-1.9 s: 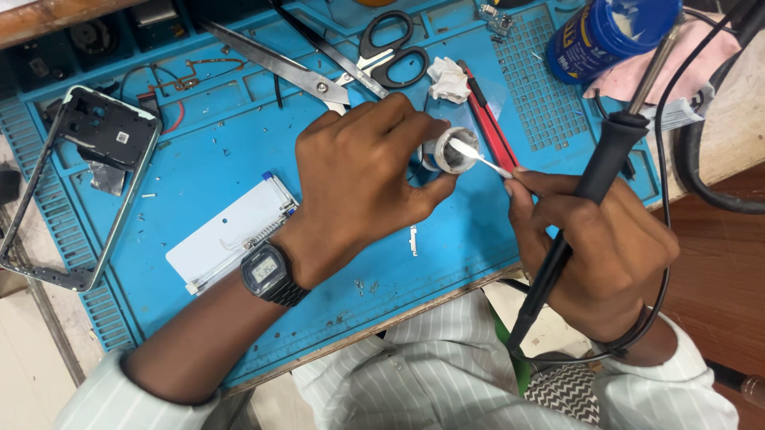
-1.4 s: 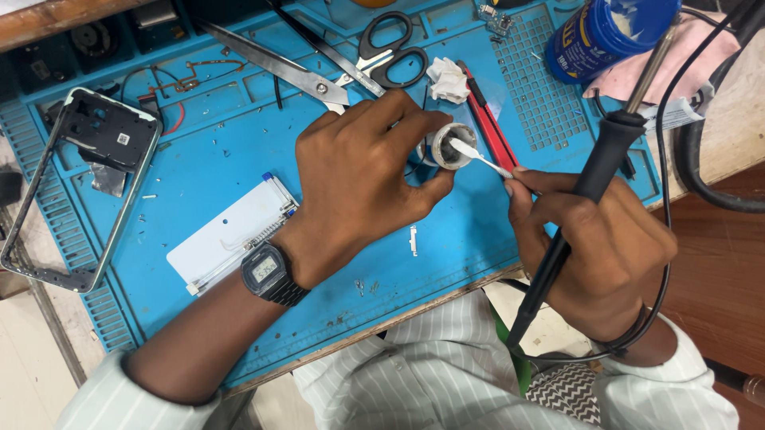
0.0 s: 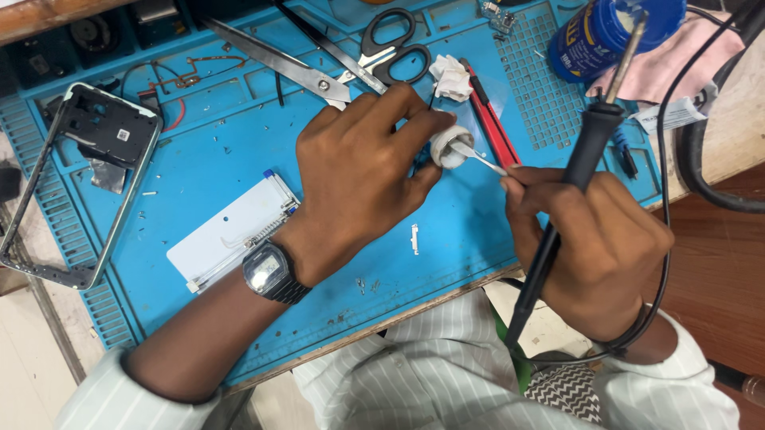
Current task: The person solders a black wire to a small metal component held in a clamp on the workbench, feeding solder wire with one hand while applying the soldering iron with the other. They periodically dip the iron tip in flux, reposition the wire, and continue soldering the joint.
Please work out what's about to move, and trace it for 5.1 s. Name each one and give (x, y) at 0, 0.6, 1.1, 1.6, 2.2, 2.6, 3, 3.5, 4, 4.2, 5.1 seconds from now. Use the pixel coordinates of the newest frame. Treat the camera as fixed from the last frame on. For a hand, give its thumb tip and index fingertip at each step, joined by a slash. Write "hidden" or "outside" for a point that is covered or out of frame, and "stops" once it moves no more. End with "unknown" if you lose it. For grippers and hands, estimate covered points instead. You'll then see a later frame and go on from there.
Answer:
black soldering iron: (580, 168) (594, 161) (621, 178) (581, 160) (630, 179) (746, 186) outside (703, 200) (435, 209) (419, 205) (382, 195)
thin metal spatula: (508, 176) (513, 167) (526, 175) (515, 172) (531, 175) (611, 165) (658, 160) (575, 181) (370, 223) (358, 218) (330, 210)
small white solder paste jar: (447, 147) (459, 145) (443, 137) (469, 160) (440, 130) (481, 141) (529, 107) (543, 91) stops
thin black wire: (432, 99) (435, 102) (422, 89) (456, 124) (418, 84) hidden hidden hidden (243, 221) (252, 213) (257, 214)
left hand: (434, 162)/(447, 121) (447, 160)/(456, 118) (438, 152)/(442, 110) (455, 159)/(472, 130) (439, 146)/(445, 104) (494, 165)/(496, 120) (532, 137)/(538, 92) (360, 172)/(370, 157) (233, 251)/(238, 240) (238, 236)/(239, 237) (257, 237)/(248, 233)
right hand: (509, 175)/(530, 191) (518, 174)/(548, 204) (526, 180)/(564, 208) (521, 177)/(542, 193) (529, 178)/(571, 210) (608, 173)/(655, 212) (660, 180)/(703, 214) (573, 191)/(621, 214) (379, 227)/(405, 237) (363, 224)/(386, 234) (334, 211)/(355, 219)

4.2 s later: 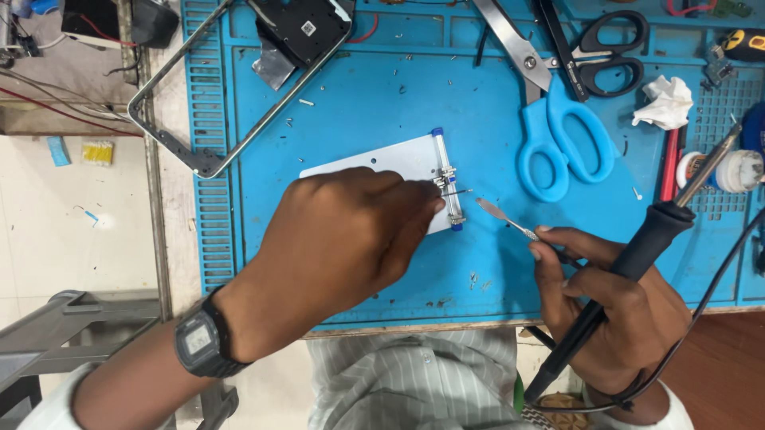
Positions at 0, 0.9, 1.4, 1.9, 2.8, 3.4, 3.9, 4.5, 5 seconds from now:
black soldering iron: (635, 258) (591, 230) (594, 226) (589, 226) (600, 229) (624, 231) (607, 225) (589, 221) (600, 225)
thin metal spatula: (538, 239) (486, 201) (486, 196) (481, 196) (492, 203) (512, 202) (497, 196) (490, 193) (497, 196)
thin black wire: (448, 195) (426, 192) stops
left hand: (426, 213)/(417, 213) (419, 215)/(406, 206) (418, 213)/(408, 206) (418, 211)/(410, 201) (418, 211)/(409, 206) (419, 212)/(407, 205) (418, 212)/(408, 205) (420, 212)/(406, 208) (420, 211)/(401, 210)
right hand: (533, 245)/(581, 272) (502, 218)/(544, 242) (498, 215)/(542, 243) (497, 219)/(539, 240) (503, 221)/(547, 250) (519, 216)/(562, 247) (505, 212)/(547, 241) (500, 217)/(537, 237) (505, 213)/(545, 241)

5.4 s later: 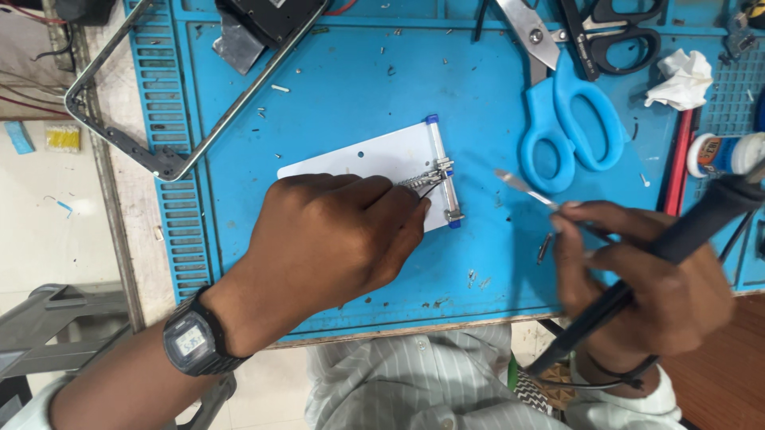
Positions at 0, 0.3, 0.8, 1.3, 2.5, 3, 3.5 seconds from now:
black soldering iron: (678, 239) (734, 224) (685, 205) (653, 303) (600, 235) stops
thin metal spatula: (558, 209) (624, 195) (591, 195) (578, 184) stops
right hand: (562, 218)/(605, 248) (620, 206)/(659, 242) (584, 197)/(622, 222) (664, 348)/(694, 281) (554, 226)/(579, 204) (545, 225)/(569, 208) (548, 224)/(570, 203)

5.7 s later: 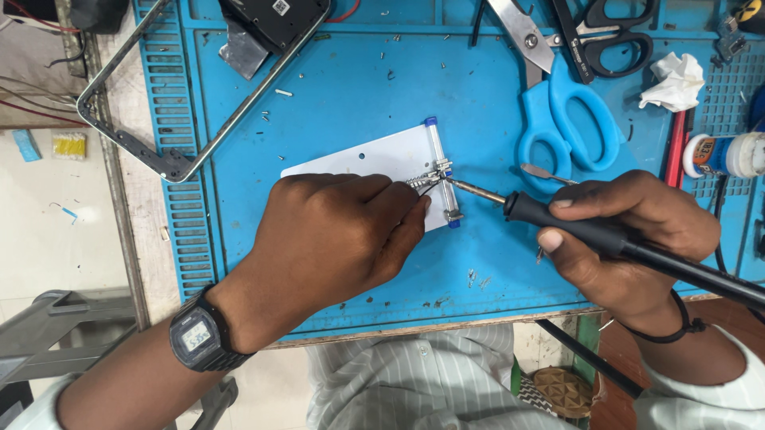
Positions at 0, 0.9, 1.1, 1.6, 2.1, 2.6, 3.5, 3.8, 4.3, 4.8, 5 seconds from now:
black soldering iron: (598, 235) (590, 236) (590, 236) (588, 239) (596, 238) (590, 238) (579, 249) (597, 243) (592, 245) stops
right hand: (550, 225)/(572, 205) (539, 228)/(564, 206) (538, 229)/(562, 207) (535, 230)/(561, 207) (547, 227)/(568, 205) (538, 228)/(562, 206) (524, 231)/(549, 215) (543, 229)/(569, 210) (539, 230)/(564, 211) stops

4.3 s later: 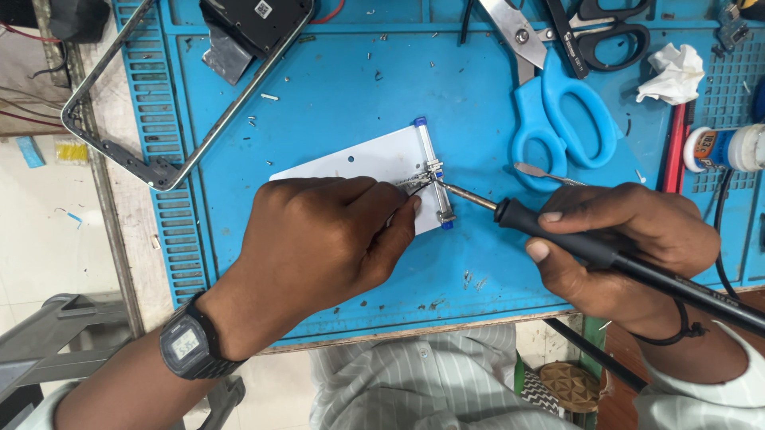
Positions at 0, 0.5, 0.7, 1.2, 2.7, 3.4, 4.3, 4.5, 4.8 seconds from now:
black soldering iron: (588, 247) (582, 246) (586, 246) (593, 248) (605, 250) (617, 205) (602, 198) stops
left hand: (408, 208)/(382, 222) (408, 210)/(381, 221) (408, 210)/(381, 222) (407, 209)/(381, 222) (401, 207)/(381, 218) (400, 216)/(381, 222) stops
right hand: (534, 232)/(559, 213) (527, 233)/(554, 213) (530, 234)/(557, 215) (537, 231)/(561, 210) (548, 251)/(573, 215) (572, 206)/(581, 190) (553, 198)/(561, 186) (564, 196)/(568, 185) (559, 196)/(565, 186)

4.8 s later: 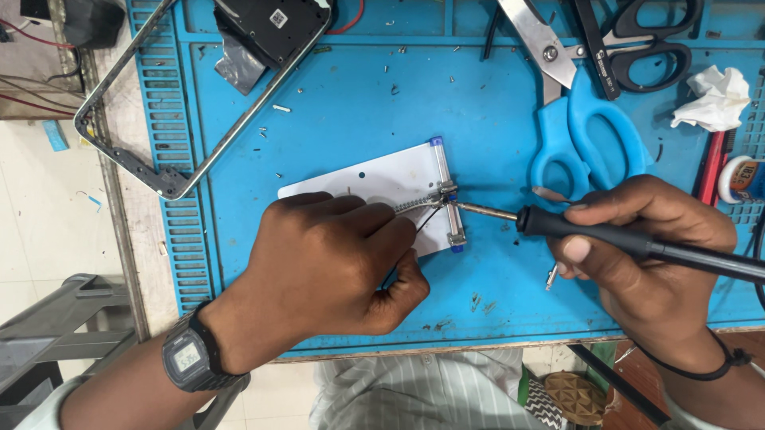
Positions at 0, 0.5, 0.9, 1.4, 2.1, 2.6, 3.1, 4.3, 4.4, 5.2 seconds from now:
black soldering iron: (620, 241) (613, 241) (627, 245) (621, 249) (634, 253) (622, 256) (628, 257) (646, 256) (646, 256) (652, 261)
thin black wire: (420, 228) (418, 228) (419, 227) (409, 234) (404, 237) (406, 233) (408, 232) (402, 224) (404, 230) hidden
left hand: (395, 251)/(380, 256) (394, 250)/(380, 254) (396, 252)/(382, 255) (416, 249)/(371, 252) (407, 228)/(376, 236) (407, 222)/(379, 232) (401, 224)/(373, 239) (389, 253)/(365, 252) (387, 255)/(368, 252) (399, 245)/(390, 243)
right hand: (569, 235)/(577, 223) (562, 233)/(571, 219) (576, 239)/(583, 225) (572, 240)/(582, 226) (587, 248)/(595, 232) (574, 248)/(585, 233) (576, 251)/(590, 233) (595, 254)/(612, 233) (596, 252)/(610, 232) (600, 255)/(611, 238)

